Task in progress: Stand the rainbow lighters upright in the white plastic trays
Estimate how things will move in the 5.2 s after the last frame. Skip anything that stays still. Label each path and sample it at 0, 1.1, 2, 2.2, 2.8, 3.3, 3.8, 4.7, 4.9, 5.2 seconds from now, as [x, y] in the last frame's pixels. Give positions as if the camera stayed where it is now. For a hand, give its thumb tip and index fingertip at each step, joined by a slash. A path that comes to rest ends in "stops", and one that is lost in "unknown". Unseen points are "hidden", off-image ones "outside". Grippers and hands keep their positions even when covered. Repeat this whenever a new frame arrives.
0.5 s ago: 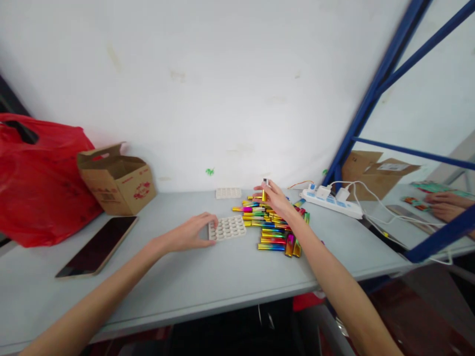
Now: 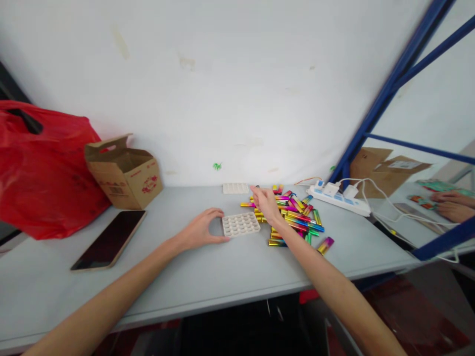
silver and gold lighter: [256, 197] [233, 213] [226, 213] stops
magenta and gold lighter: hidden hidden hidden [275, 196] [268, 200] [263, 200] [246, 205] [229, 215] stops
right hand: [250, 185]/[259, 200] [227, 206]/[235, 215] [269, 192]/[263, 189] [277, 197]/[273, 196] [262, 187]/[265, 198] [257, 190]/[264, 205] [243, 198]/[240, 206] [227, 218]/[231, 215] [250, 203]/[249, 204] [273, 202]/[272, 202]

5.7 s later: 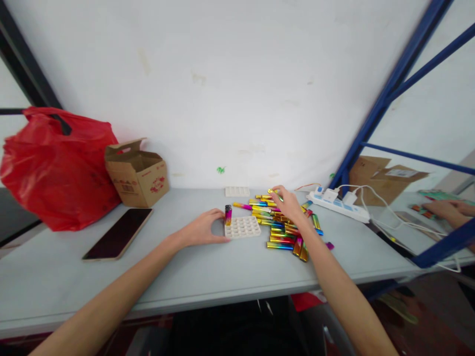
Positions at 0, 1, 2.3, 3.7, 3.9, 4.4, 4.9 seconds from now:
green and gold lighter: [275, 192] [253, 203] [230, 219] stops
silver and gold lighter: hidden hidden hidden [262, 196] [255, 204] [251, 209] [239, 222]
right hand: [271, 195]/[270, 192] [246, 201]/[251, 210] [225, 225]/[232, 222] [254, 194]/[254, 200] [252, 195]/[251, 206] [242, 203]/[252, 217] [234, 212]/[242, 221]

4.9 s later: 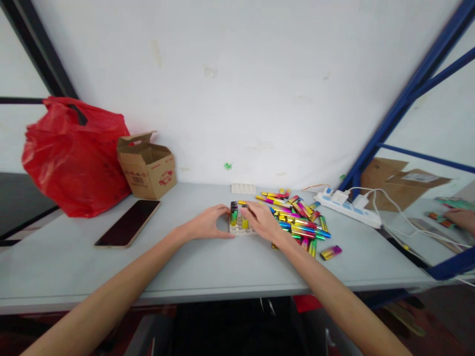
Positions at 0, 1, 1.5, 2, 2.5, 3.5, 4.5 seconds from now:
silver and gold lighter: [245, 219] [234, 219] [234, 219] [234, 219] [234, 219] [234, 219] hidden
silver and gold lighter: hidden hidden [282, 200] [272, 194] [268, 201] [256, 208] [235, 223]
right hand: [241, 209]/[247, 218] [252, 204]/[254, 209] [286, 204]/[283, 204] [276, 189]/[276, 185] [265, 192]/[264, 190] [254, 196]/[253, 214] [239, 217]/[245, 223]

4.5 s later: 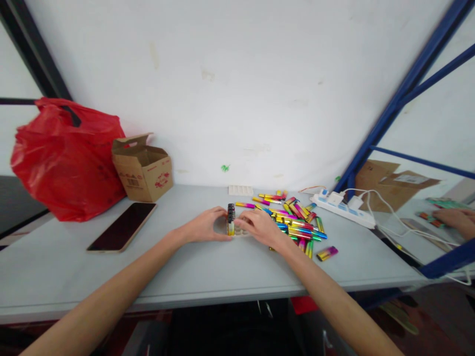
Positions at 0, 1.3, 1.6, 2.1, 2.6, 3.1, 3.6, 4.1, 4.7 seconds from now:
magenta and gold lighter: [245, 205] [254, 196] [256, 203] [248, 208] [240, 214] stops
red and gold lighter: hidden hidden hidden hidden hidden hidden [274, 201] [266, 197] [253, 202]
right hand: [236, 219]/[242, 225] [249, 191]/[250, 199] [245, 198]/[254, 212] [243, 200]/[243, 211] [235, 212]/[241, 217] [267, 193]/[264, 194] [270, 200]/[274, 207] [267, 199]/[268, 199] [252, 194]/[250, 198]

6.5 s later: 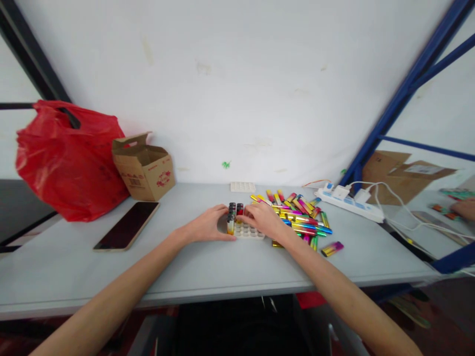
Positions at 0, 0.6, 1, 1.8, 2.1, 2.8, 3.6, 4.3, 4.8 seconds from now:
purple and gold lighter: [332, 248] [333, 248] [329, 233] [258, 199] [257, 203] [245, 215] [239, 218] stops
right hand: [235, 217]/[246, 220] [330, 250]/[318, 241] [321, 236]/[315, 227] [250, 194]/[252, 203] [247, 200]/[257, 212] [242, 208]/[250, 218] [236, 219]/[242, 217] [288, 212]/[286, 211] [291, 206]/[289, 206]

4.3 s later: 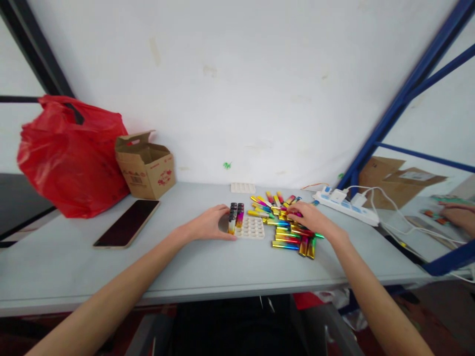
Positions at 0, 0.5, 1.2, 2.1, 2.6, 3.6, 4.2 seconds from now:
magenta and gold lighter: [293, 212] [290, 205] [266, 192] [261, 204] [252, 213] [240, 221] [239, 221]
right hand: [287, 214]/[286, 213] [290, 208]/[288, 208] [266, 181]/[263, 189] [250, 200]/[259, 213] [249, 202]/[252, 213] [236, 223]/[241, 221] [278, 205]/[276, 206]

